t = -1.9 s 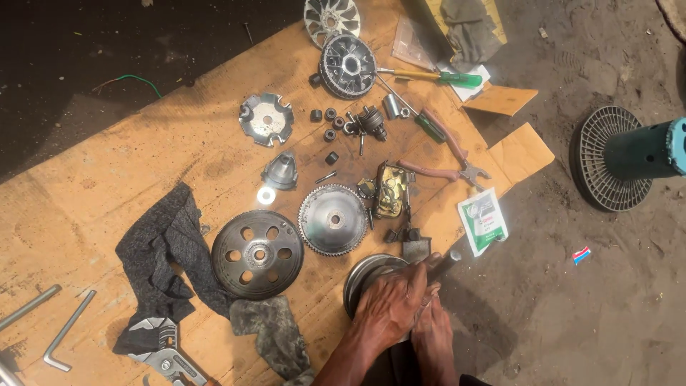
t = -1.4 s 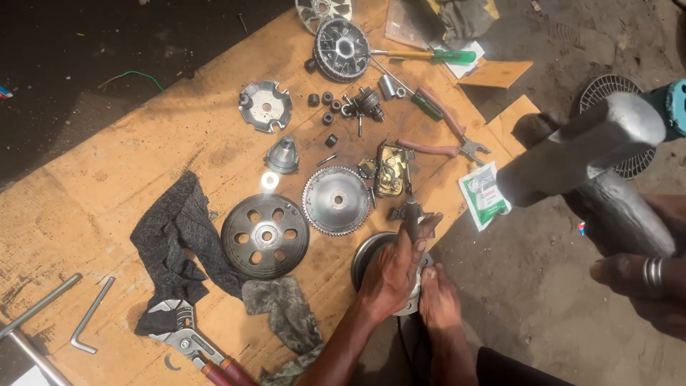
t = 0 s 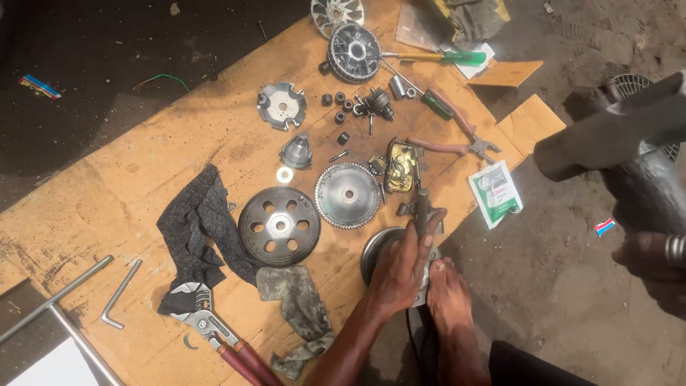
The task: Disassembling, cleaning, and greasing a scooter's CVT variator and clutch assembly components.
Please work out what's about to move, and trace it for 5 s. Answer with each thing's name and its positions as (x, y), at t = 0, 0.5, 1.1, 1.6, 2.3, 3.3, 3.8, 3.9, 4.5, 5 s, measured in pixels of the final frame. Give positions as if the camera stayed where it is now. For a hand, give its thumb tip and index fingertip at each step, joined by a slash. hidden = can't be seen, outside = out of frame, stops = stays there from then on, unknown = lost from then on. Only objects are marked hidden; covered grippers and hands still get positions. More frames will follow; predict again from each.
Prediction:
steel sledge hammer with dark handle: (635, 161) (351, 295) (276, 322) (314, 325) stops
flat steel chisel: (422, 214) (247, 319) (258, 315) stops
clutch and pulley assembly: (397, 264) (397, 264) (397, 264) (397, 264) (400, 274) (417, 275) (416, 271) (415, 276) (385, 320) (312, 341)
left hand: (430, 244)/(423, 235) (248, 325)/(233, 327) (278, 319)/(287, 313) (380, 295)/(369, 279) (403, 288)/(382, 249) (446, 311)/(417, 238) (434, 308)/(429, 238) (439, 301)/(421, 236) (419, 350)/(367, 287) (354, 367)/(277, 314)
right hand: (437, 281)/(442, 265) (363, 336)/(360, 324) (427, 353)/(407, 346) (448, 318)/(450, 305) (420, 375)/(420, 360) outside unknown

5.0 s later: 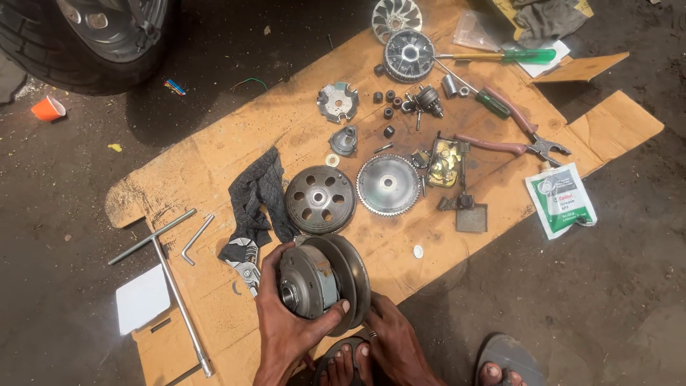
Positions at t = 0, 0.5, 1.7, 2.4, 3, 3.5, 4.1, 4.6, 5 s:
clutch and pulley assembly: (322, 283) (329, 282) (277, 289) (346, 317) (334, 311) (335, 282) (335, 289) (337, 295) (358, 336)
stained beige rag: hidden (391, 250) (416, 84) (354, 258) (379, 271) (450, 345) (385, 317) (434, 315) (394, 294)
left hand: (343, 303)/(295, 245) (349, 314)/(303, 246) (299, 310)/(250, 263) (352, 363)/(336, 274) (343, 357)/(327, 266) (349, 318)/(310, 234) (358, 322)/(303, 239) (351, 333)/(314, 245) (348, 373)/(355, 275)
right hand: (371, 335)/(356, 311) (423, 244)/(434, 232) (571, 149)/(549, 132) (375, 276)/(360, 258) (396, 337)/(382, 323) (473, 306)/(465, 287) (378, 330)/(382, 294) (443, 311)/(445, 279) outside/(383, 378)

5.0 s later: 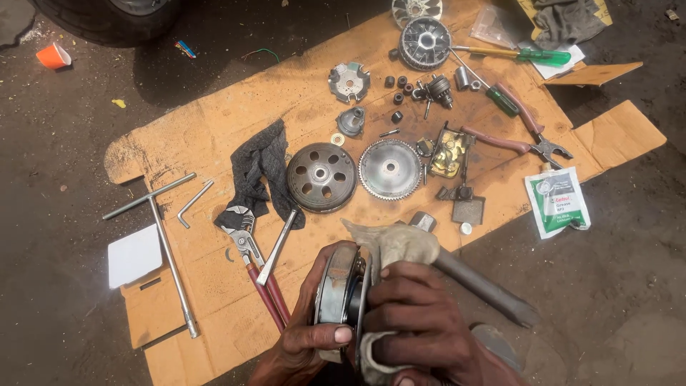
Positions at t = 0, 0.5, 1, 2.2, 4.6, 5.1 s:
clutch and pulley assembly: (352, 300) (363, 302) (343, 273) hidden hidden hidden
stained beige rag: (394, 252) (408, 258) (457, 341) hidden hidden hidden
left hand: (338, 333)/(351, 247) (355, 328)/(354, 244) (361, 308)/(318, 235) unknown
right hand: (388, 370)/(371, 342) (406, 274)/(383, 262) (471, 353)/(453, 325) unknown

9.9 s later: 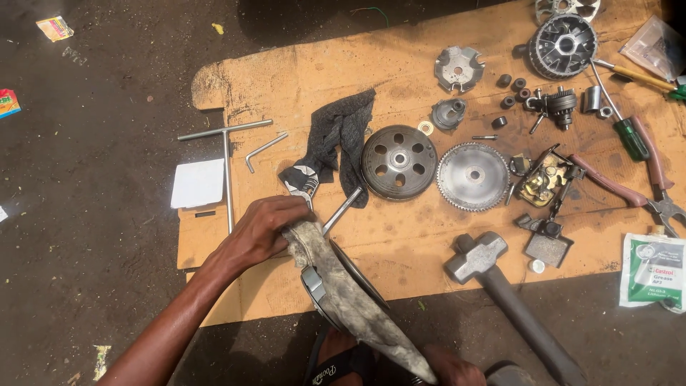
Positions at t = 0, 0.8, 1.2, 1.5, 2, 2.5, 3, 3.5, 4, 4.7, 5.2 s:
clutch and pulley assembly: (339, 287) (339, 287) (339, 287) (339, 287) (340, 289) (360, 255) (375, 291) (390, 336) (366, 253) (398, 298) (388, 243)
stained beige rag: (348, 300) (347, 277) (361, 304) (358, 290) (349, 292) (372, 281) (323, 304) (430, 283) (476, 361) (436, 259) (450, 330)
left hand: (298, 230)/(312, 219) (285, 226)/(289, 210) (321, 232)/(319, 230) (310, 220)/(305, 215) (346, 342)/(291, 276) (355, 283)/(312, 232) (289, 267)/(338, 264) (336, 288)/(383, 292) (336, 252)/(359, 217) (386, 308)/(398, 249) (411, 274)/(371, 200)
right hand: (418, 364)/(420, 353) (414, 357)/(418, 344) (453, 384)/(450, 377) (416, 362)/(410, 339) (400, 350)/(387, 321) (422, 358)/(408, 325) (444, 341)/(434, 314) (423, 284)/(406, 274) (505, 358)/(503, 357) (455, 259)/(436, 258) (509, 334)/(487, 319)

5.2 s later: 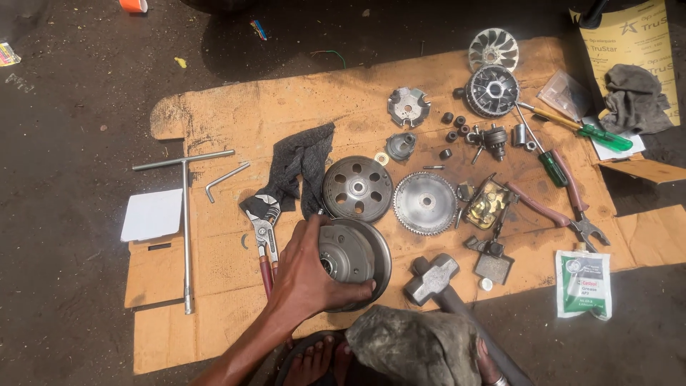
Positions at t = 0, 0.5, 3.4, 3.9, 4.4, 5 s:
clutch and pulley assembly: (345, 263) (363, 272) stops
stained beige rag: (413, 345) (397, 271) hidden hidden hidden (317, 265)
green and white Castrol grease pouch: (583, 284) (583, 284) hidden (588, 275) (529, 328) (450, 371)
left hand: (369, 291)/(328, 222) (308, 223)/(300, 221) unknown
right hand: (465, 342)/(445, 329) (385, 304)/(384, 297) unknown

